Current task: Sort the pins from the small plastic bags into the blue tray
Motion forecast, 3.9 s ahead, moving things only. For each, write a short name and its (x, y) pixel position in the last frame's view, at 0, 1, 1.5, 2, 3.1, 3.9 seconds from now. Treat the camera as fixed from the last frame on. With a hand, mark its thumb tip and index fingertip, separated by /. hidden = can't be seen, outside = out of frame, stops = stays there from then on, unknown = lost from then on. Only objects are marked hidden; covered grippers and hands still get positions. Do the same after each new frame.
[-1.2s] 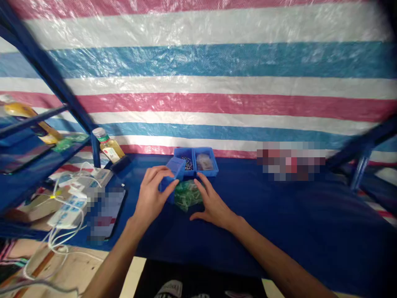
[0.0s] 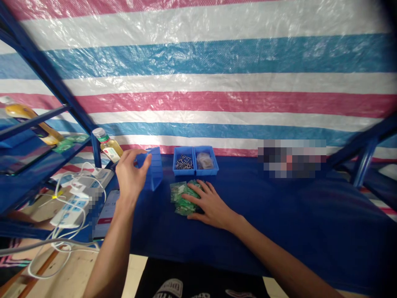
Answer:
blue plastic tray: (153, 169) (162, 161) stops
blue plastic tray: (184, 161) (184, 161) (184, 161) (183, 160) (184, 166) (188, 170)
pile of small green plastic bags: (185, 198) (183, 207) (183, 207) (182, 210) (179, 221) (185, 219)
heap of metal pins: (184, 163) (184, 163) (184, 163) (183, 163) (184, 176) (186, 186)
left hand: (150, 156)/(147, 154) (156, 148)/(159, 150) (180, 150)/(181, 149) (180, 147)/(181, 147) (184, 160)/(181, 158) (188, 173)/(183, 171)
right hand: (189, 219)/(183, 196) (185, 228)/(180, 207) (183, 235)/(179, 208) (182, 232)/(183, 211) (186, 231)/(185, 215) (188, 233)/(183, 213)

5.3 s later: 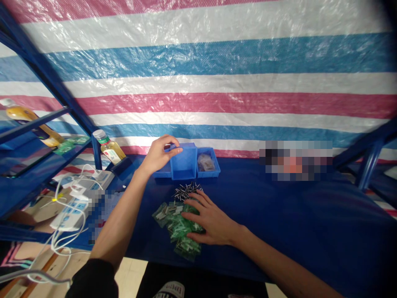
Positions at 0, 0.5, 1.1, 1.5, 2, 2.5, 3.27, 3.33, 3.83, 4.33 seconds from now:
blue plastic tray: (208, 162) (208, 162) (209, 163) (211, 164) (214, 164) (210, 165) (208, 152) (209, 152) (207, 155) (206, 162)
bunch of clear plastic bags: (206, 163) (206, 163) (209, 163) (211, 164) (214, 164) (204, 193) stops
left hand: (183, 149)/(179, 149) (184, 146)/(182, 147) (199, 151)/(198, 152) (205, 151)/(203, 152) (214, 151)/(213, 151) (209, 170)/(208, 163) (205, 140)/(204, 139) (204, 135)/(204, 137) (207, 138)/(205, 143) (203, 145)/(202, 149)
right hand: (189, 238)/(182, 216) (210, 185)/(207, 177) (216, 176)/(216, 178) (218, 179)/(218, 185) (218, 183)/(214, 181) (227, 180)/(227, 176) (215, 181)/(215, 169) (212, 184)/(212, 171) (205, 192)/(200, 177) (205, 194)/(204, 192)

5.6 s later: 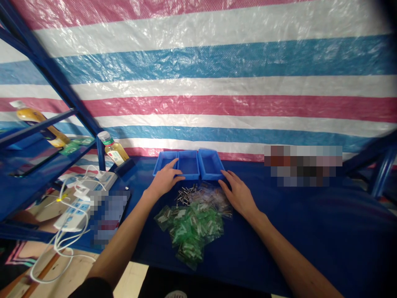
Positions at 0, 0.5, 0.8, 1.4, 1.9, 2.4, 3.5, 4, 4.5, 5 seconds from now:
single small green bag of pins: hidden hidden hidden hidden hidden hidden (195, 194) (199, 196) (204, 186) (202, 198)
left hand: (183, 178)/(182, 177) (185, 177)/(184, 176) (185, 177)/(186, 175) (189, 180)/(191, 176) (196, 196)/(195, 194) (196, 258)/(202, 240) (192, 189)/(189, 193) (196, 190)/(196, 191) (200, 183)/(200, 184) (203, 202)/(198, 203)
right hand: (221, 182)/(220, 171) (221, 179)/(219, 170) (220, 178)/(218, 170) (222, 179)/(219, 168) (219, 193)/(218, 191) (205, 212)/(209, 215) (215, 193)/(216, 201) (212, 196)/(210, 197) (209, 189)/(209, 189) (205, 205)/(204, 204)

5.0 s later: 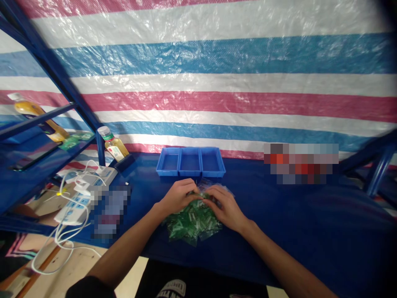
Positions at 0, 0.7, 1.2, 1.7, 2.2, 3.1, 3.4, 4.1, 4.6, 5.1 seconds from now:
right hand: (205, 201)/(203, 199) (208, 195)/(208, 193) (208, 195)/(208, 197) (208, 195)/(210, 199) (208, 196)/(206, 197) (208, 196)/(212, 202) (209, 194)/(210, 199) (206, 198)/(211, 204) (207, 198)/(206, 199) (207, 197)/(207, 199)

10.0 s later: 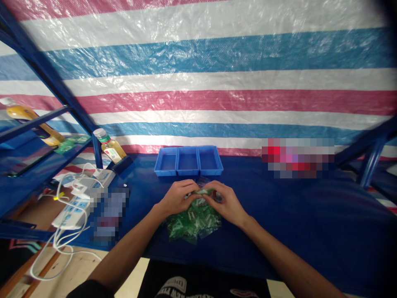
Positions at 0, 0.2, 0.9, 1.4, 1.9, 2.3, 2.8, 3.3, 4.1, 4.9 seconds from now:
single small green bag of pins: (203, 192) (203, 194) (203, 191) (204, 195) (204, 192) (203, 193) (204, 194) (203, 193) (202, 194) (175, 160)
left hand: (201, 197)/(200, 195) (201, 197)/(196, 199) (202, 198)/(203, 192) (201, 197)/(202, 198) (202, 198)/(203, 194) (201, 196)/(200, 195) (202, 196)/(204, 193) (200, 198)/(202, 195) (201, 198)/(202, 196) (174, 166)/(165, 163)
right hand: (204, 196)/(203, 194) (205, 195)/(206, 198) (206, 195)/(206, 195) (205, 197)/(206, 200) (206, 195)/(208, 198) (206, 196)/(204, 198) (206, 195)/(205, 198) (205, 195)/(206, 199) (205, 196)/(205, 197) (207, 191)/(208, 187)

